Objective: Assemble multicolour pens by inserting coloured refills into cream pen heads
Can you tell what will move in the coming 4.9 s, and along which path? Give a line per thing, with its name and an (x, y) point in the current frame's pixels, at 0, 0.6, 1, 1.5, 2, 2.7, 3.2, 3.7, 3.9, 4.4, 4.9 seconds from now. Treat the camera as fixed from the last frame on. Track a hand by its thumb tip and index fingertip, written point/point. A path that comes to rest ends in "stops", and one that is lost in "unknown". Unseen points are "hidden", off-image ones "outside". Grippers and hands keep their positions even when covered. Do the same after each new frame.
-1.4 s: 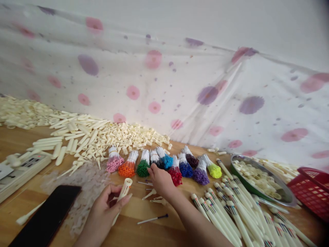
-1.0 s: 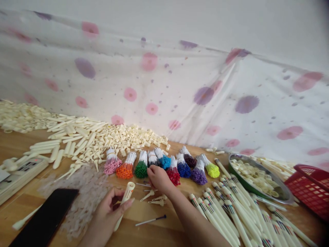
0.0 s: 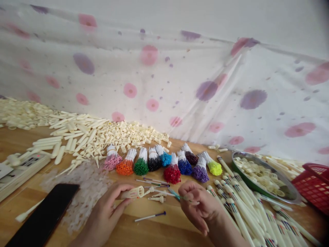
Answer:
cream pen barrel: (131, 194) (136, 201) (136, 202) (137, 204) (136, 202) (135, 199) (134, 200) (137, 201) (136, 200) (132, 194) (122, 190)
teal tweezers: (176, 196) hidden hidden hidden hidden (188, 204) stops
green-tipped refill: (166, 193) (161, 202) (162, 202) (160, 204) (149, 199) (147, 197) (147, 197) (140, 200) (139, 199) hidden hidden
left hand: (129, 197)/(133, 190) (131, 203)/(140, 196) (131, 204)/(140, 196) (133, 206)/(141, 197) (134, 204)/(141, 197) (133, 202)/(139, 194) (133, 202)/(139, 193) (133, 203)/(141, 193) (133, 202)/(140, 192) (130, 197)/(133, 191) (123, 194)/(120, 187)
right hand: (182, 195)/(191, 202) (173, 202)/(179, 207) (175, 201)/(182, 206) (171, 202)/(178, 206) (155, 198)/(152, 202) (154, 191)/(150, 197) (151, 196)/(147, 198) (151, 200)/(144, 198) (150, 199)/(144, 197) (154, 193)/(151, 199) (182, 187)/(182, 187)

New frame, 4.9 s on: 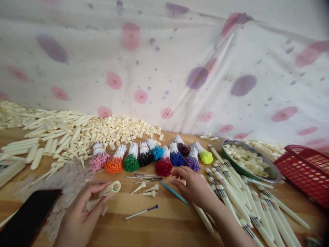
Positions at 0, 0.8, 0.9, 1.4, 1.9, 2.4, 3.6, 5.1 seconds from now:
cream pen barrel: (108, 191) (110, 204) (108, 204) (109, 206) (111, 206) (122, 204) (107, 193) (110, 196)
teal tweezers: (174, 192) (151, 208) (142, 214) (135, 214) (136, 213) (144, 204) (150, 208) (158, 214)
left hand: (109, 195)/(106, 188) (103, 203)/(107, 201) (100, 204)/(104, 202) (98, 205)/(102, 205) (101, 205)/(106, 205) (114, 208)/(123, 193) (109, 196)/(106, 191) (110, 199)/(108, 194)
right hand: (173, 180)/(173, 180) (143, 209)/(143, 210) (136, 215)/(137, 217) (136, 213)/(134, 217) (139, 211)/(138, 218) (149, 202)/(151, 212) (156, 211)/(156, 210) (150, 163)/(147, 168)

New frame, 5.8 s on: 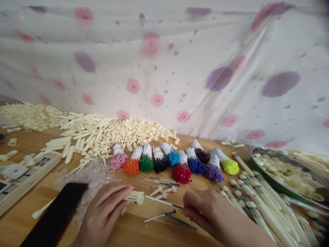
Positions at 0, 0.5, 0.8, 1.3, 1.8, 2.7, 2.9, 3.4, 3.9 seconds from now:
cream pen barrel: (132, 197) (137, 203) (140, 208) stops
black-tipped refill: (164, 202) (158, 208) (158, 211) (155, 209) (148, 211) (150, 212) (149, 213) (145, 211) (143, 211)
left hand: (125, 199)/(132, 189) (129, 203)/(139, 194) (133, 208)/(142, 198) (135, 209)/(143, 200) (134, 209)/(141, 201) (132, 209)/(141, 202) (131, 208)/(141, 202) (134, 209)/(142, 204) (133, 208)/(141, 206)
right hand: (184, 207)/(193, 219) (177, 211)/(186, 223) (175, 213)/(182, 225) (170, 212)/(172, 224) (161, 209)/(160, 214) (156, 215)/(145, 218) (156, 216)/(143, 223) (152, 211)/(146, 225) (152, 221)/(149, 240)

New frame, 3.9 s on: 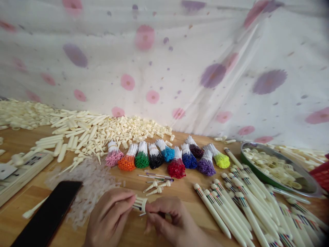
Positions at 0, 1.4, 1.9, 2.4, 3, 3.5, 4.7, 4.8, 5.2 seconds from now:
cream pen barrel: (137, 203) (126, 193) (125, 193) (125, 196) (133, 201) (135, 204) (136, 202) stops
light-blue-tipped refill: hidden hidden hidden (152, 203) (153, 208) (153, 209) (141, 204) stops
bundle of light blue refills: (166, 151) (165, 150) (161, 145) stops
left hand: (128, 203)/(136, 200) (124, 198)/(123, 192) (123, 197)/(124, 191) (117, 195)/(124, 192) (124, 200)/(134, 196) (126, 201)/(135, 200) (127, 202)/(133, 204) (127, 202)/(133, 204) (129, 202)/(135, 204)
right hand: (146, 214)/(143, 232) (169, 147)/(167, 148) (170, 153)/(172, 159) (173, 209)/(176, 221) (172, 212)/(178, 227) (171, 212)/(176, 226) (148, 208)/(143, 206) (148, 207)/(143, 205) (147, 204)/(141, 206)

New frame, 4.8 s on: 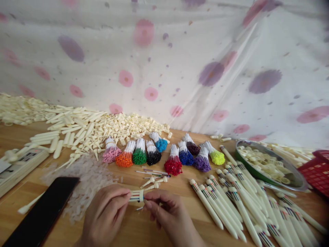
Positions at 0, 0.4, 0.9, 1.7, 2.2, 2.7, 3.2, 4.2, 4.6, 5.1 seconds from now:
cream pen barrel: (134, 196) (135, 196) (136, 198) (136, 196) (138, 196) (139, 196) (140, 199) (138, 197) (139, 195) (133, 184)
light-blue-tipped refill: (139, 198) (139, 198) (140, 199) (139, 197) (140, 196) (141, 197) (142, 199) (140, 198) (147, 191) (139, 179)
left hand: (125, 196)/(131, 198) (127, 196)/(132, 198) (127, 197)/(133, 199) (126, 197)/(135, 196) (130, 199)/(138, 193) (132, 200)/(138, 191) (127, 206)/(139, 197) (129, 198)/(136, 201) (137, 200)/(139, 188) (128, 188)/(129, 185)
right hand: (145, 201)/(141, 200) (145, 198)/(138, 200) (144, 196)/(137, 203) (147, 200)/(139, 200) (147, 198)/(143, 205) (150, 199)/(144, 207) (149, 200)/(147, 211) (148, 200)/(143, 201) (151, 184)/(151, 195) (174, 159)/(177, 162)

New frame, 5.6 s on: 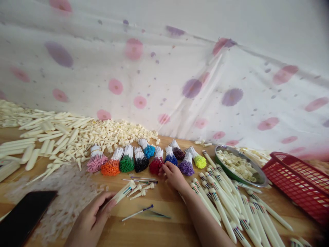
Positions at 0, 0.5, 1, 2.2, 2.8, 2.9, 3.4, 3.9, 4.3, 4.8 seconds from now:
cream pen barrel: (121, 195) (110, 197) (121, 207) (124, 218) (118, 209) (119, 211) (119, 213) (119, 213) (119, 213) (122, 216)
red-tipped refill: hidden (156, 168) (160, 194) (153, 216) (143, 205) (145, 207) (147, 206) (151, 209) (149, 209) (146, 214)
left hand: (116, 200)/(118, 196) (107, 192)/(112, 204) (116, 205)/(119, 206) (119, 217)/(125, 212) (113, 211)/(118, 204) (113, 212)/(118, 206) (114, 215)/(118, 206) (112, 214)/(119, 206) (113, 213)/(120, 207) (117, 215)/(124, 211)
right hand: (160, 164)/(159, 170) (168, 178)/(168, 185) (178, 194)/(191, 203) (168, 215)/(177, 217) (158, 207)/(158, 215) (160, 208)/(158, 216) (163, 204)/(163, 212) (167, 206)/(167, 215) (166, 205)/(167, 216) (161, 212)/(158, 223)

